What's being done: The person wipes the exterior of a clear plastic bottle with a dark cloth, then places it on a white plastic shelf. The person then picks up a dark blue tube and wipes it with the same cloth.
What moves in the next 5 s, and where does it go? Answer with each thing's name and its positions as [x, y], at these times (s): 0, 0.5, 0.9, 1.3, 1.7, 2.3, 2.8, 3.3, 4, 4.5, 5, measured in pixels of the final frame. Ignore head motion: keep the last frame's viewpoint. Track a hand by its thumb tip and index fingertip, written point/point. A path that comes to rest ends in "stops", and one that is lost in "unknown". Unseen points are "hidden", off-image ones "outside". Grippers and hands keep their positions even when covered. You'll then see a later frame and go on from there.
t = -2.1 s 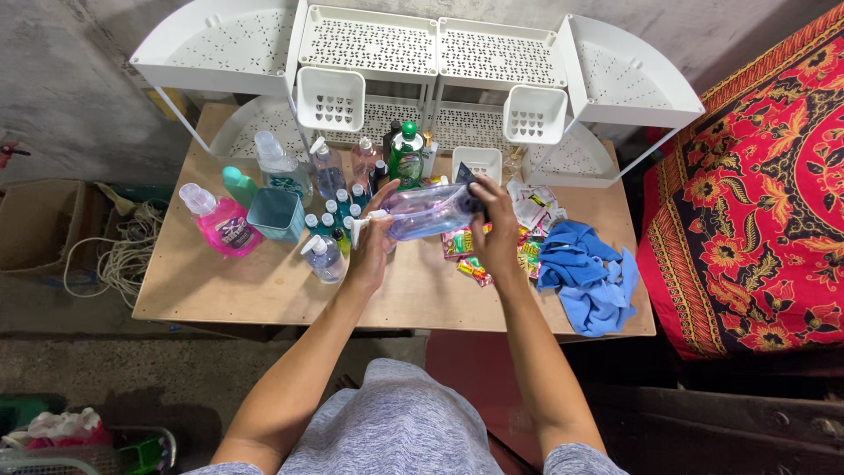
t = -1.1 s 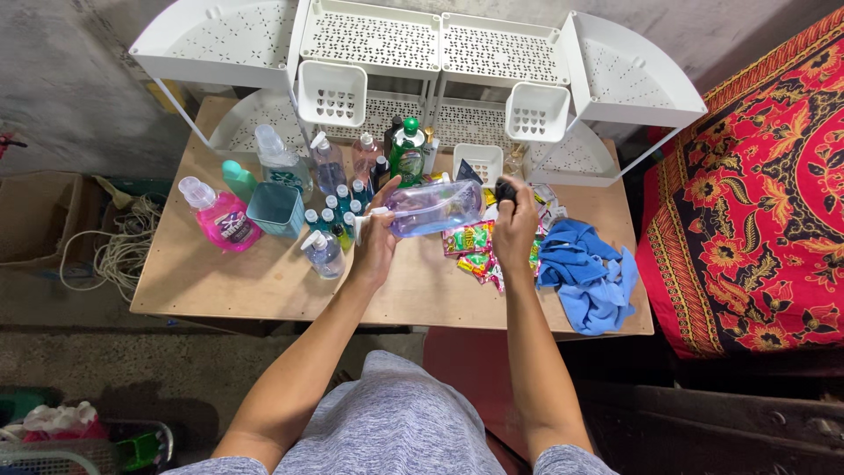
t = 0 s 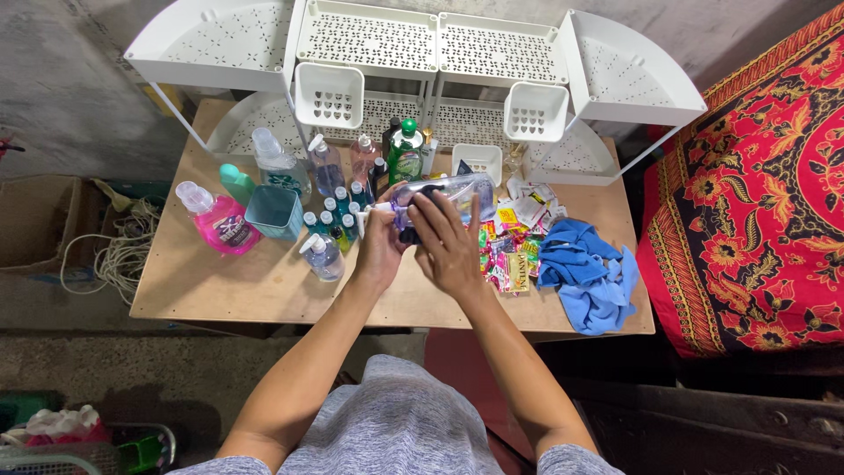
small dark cloth: [417, 219] [515, 190] [449, 212] [497, 189] [450, 205] [417, 210] [513, 181] [479, 186] [457, 192] [492, 189] [489, 187]
left hand: [389, 207]/[404, 181] [385, 207]/[395, 189] [389, 209]/[397, 196] [380, 207]/[394, 188] [382, 207]/[401, 188] [389, 201]/[406, 185] [381, 199]/[387, 174] [384, 203]/[399, 180] stops
right hand: [426, 240]/[414, 208] [520, 202]/[525, 171] [455, 224]/[451, 190] [495, 208]/[502, 174] [453, 225]/[447, 190] [430, 240]/[417, 206] [510, 191]/[520, 163] [473, 206]/[475, 176] [446, 224]/[447, 190] [489, 209]/[497, 181] [490, 196]/[490, 173]

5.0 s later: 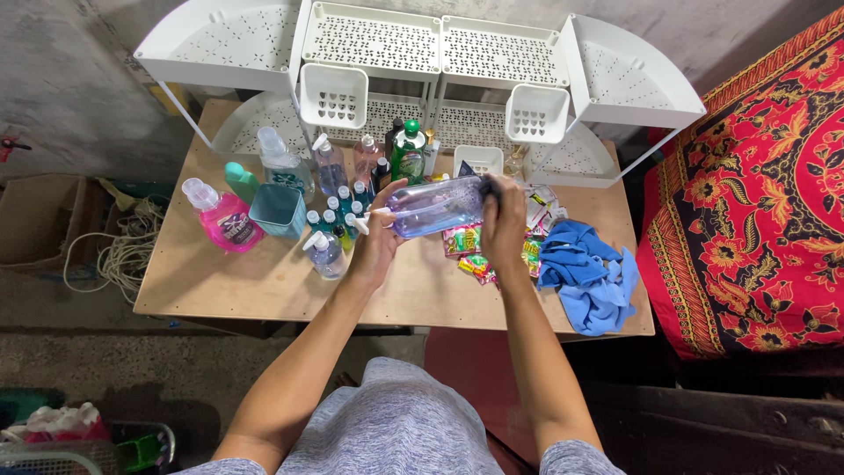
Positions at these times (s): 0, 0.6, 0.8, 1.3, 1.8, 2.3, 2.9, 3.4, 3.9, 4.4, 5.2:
large clear purple pump bottle: [433, 207] [433, 212] [436, 211] [436, 210] [431, 212] [402, 207] [402, 212] [397, 206] [401, 214] [403, 217] [396, 208]
small dark cloth: [489, 189] [445, 217] [494, 198] [431, 223] [513, 198] [460, 222] [446, 201] [473, 197] [480, 194] [450, 200] [456, 198]
left hand: [391, 215]/[405, 183] [398, 223]/[409, 185] [393, 224]/[403, 183] [408, 238]/[418, 184] [378, 206]/[400, 191] [341, 203]/[395, 198] [349, 205]/[397, 201] [344, 202]/[391, 202] [347, 201]/[392, 205] [353, 200]/[401, 206] [344, 191]/[390, 191]
right hand: [490, 198]/[489, 175] [442, 225]/[446, 195] [499, 204]/[494, 187] [438, 234]/[431, 208] [531, 199]/[533, 175] [466, 231]/[464, 195] [445, 222]/[448, 187] [474, 216]/[487, 187] [489, 209]/[487, 176] [462, 218]/[455, 189] [457, 216]/[451, 188]

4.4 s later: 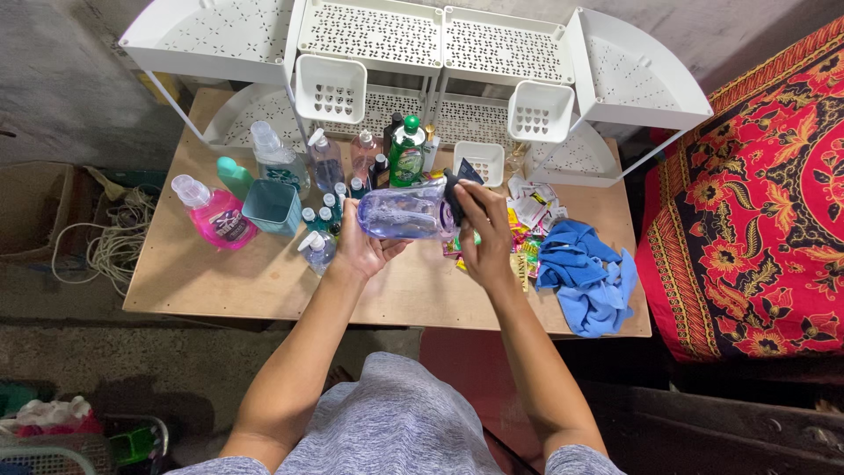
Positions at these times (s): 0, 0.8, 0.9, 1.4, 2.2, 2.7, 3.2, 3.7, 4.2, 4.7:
large clear purple pump bottle: [404, 212] [396, 203] [397, 203] [394, 203] [389, 201] [393, 200] [387, 199] stops
small dark cloth: [454, 198] [459, 195] [466, 195] [451, 194] [455, 202] [453, 202] [482, 188] [462, 202] [450, 204] [456, 201]
left hand: [352, 194]/[401, 201] [343, 185]/[390, 186] [341, 183]/[388, 187] [346, 184]/[387, 183] [334, 182]/[373, 180] [339, 176]/[376, 177] [329, 180]/[363, 176] [329, 180]/[368, 174] stops
right hand: [465, 217]/[459, 187] [460, 213]/[454, 184] [469, 209]/[466, 182] [453, 215]/[456, 186] [457, 211]/[456, 183] [454, 222]/[460, 192] [482, 201]/[482, 185] [456, 204]/[461, 180] [449, 218]/[450, 193] [458, 221]/[469, 191]

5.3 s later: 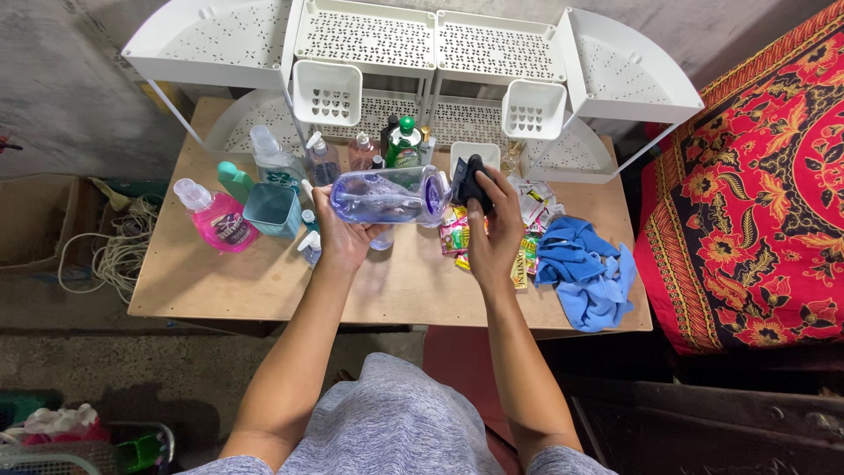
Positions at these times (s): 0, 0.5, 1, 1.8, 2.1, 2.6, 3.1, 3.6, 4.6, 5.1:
small dark cloth: [475, 185] [460, 199] [441, 198] [451, 199] [473, 187] [457, 205] [447, 199] [466, 196] [462, 196] [434, 209]
left hand: [320, 180]/[367, 178] [330, 182]/[370, 178] [332, 178]/[374, 176] [326, 181]/[351, 181] [321, 181]/[352, 175] [330, 185]/[371, 180] [336, 186]/[378, 184] [337, 187]/[379, 187] [337, 186]/[376, 183] [332, 180]/[369, 176]
right hand: [473, 204]/[479, 176] [456, 205]/[454, 181] [451, 218]/[444, 189] [456, 204]/[454, 190] [479, 194]/[483, 173] [454, 206]/[451, 184] [452, 210]/[450, 183] [472, 209]/[472, 180] [464, 204]/[463, 180] [438, 233]/[436, 203]

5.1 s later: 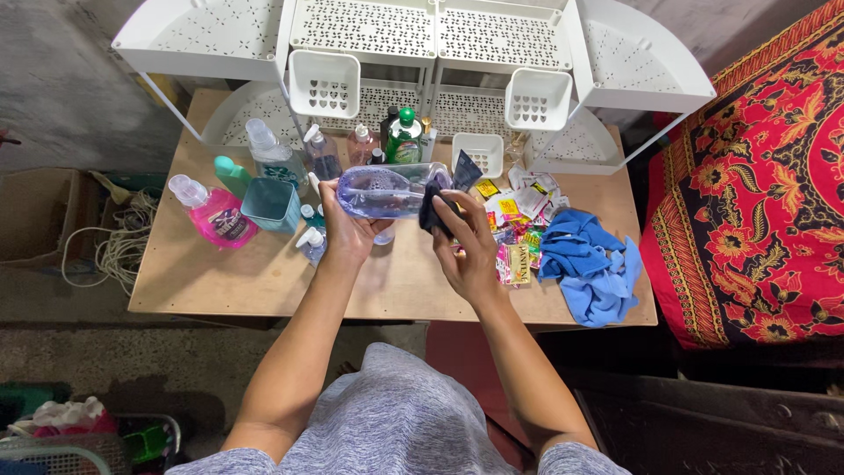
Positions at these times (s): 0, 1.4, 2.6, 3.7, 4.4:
small dark cloth: [434, 208] [435, 205] hidden [459, 206] [455, 214]
left hand: [331, 179]/[369, 174] [329, 182]/[368, 176] [322, 180]/[359, 173] [319, 182]/[351, 180] [313, 179]/[336, 175]
right hand: [438, 232]/[436, 202] [443, 207]/[441, 178] [460, 203]/[469, 171] [447, 194]/[454, 182] [446, 202]/[446, 180]

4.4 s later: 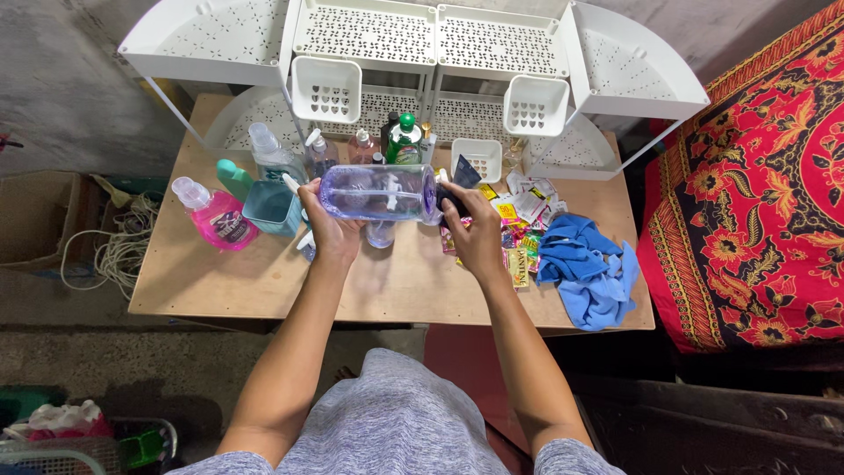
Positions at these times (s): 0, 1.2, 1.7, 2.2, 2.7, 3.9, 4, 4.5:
large clear purple pump bottle: [376, 193] [392, 199] [404, 194] [430, 207] [449, 199] [456, 125] [458, 125] [451, 119]
small dark cloth: [450, 199] [458, 171] [472, 189] [489, 215] [489, 215] hidden hidden hidden
left hand: [312, 180]/[336, 176] [331, 195]/[370, 190] [345, 190]/[365, 183] [383, 181]/[396, 185] [448, 169]/[438, 158] [430, 114]/[429, 120] [433, 112]/[433, 118] [432, 103]/[429, 114]
right hand: [444, 202]/[444, 181] [442, 213]/[442, 192] [455, 213]/[461, 196] [484, 179]/[467, 168] [444, 227]/[453, 178] [479, 140]/[486, 132] [484, 142]/[479, 137] [465, 139]/[463, 131]

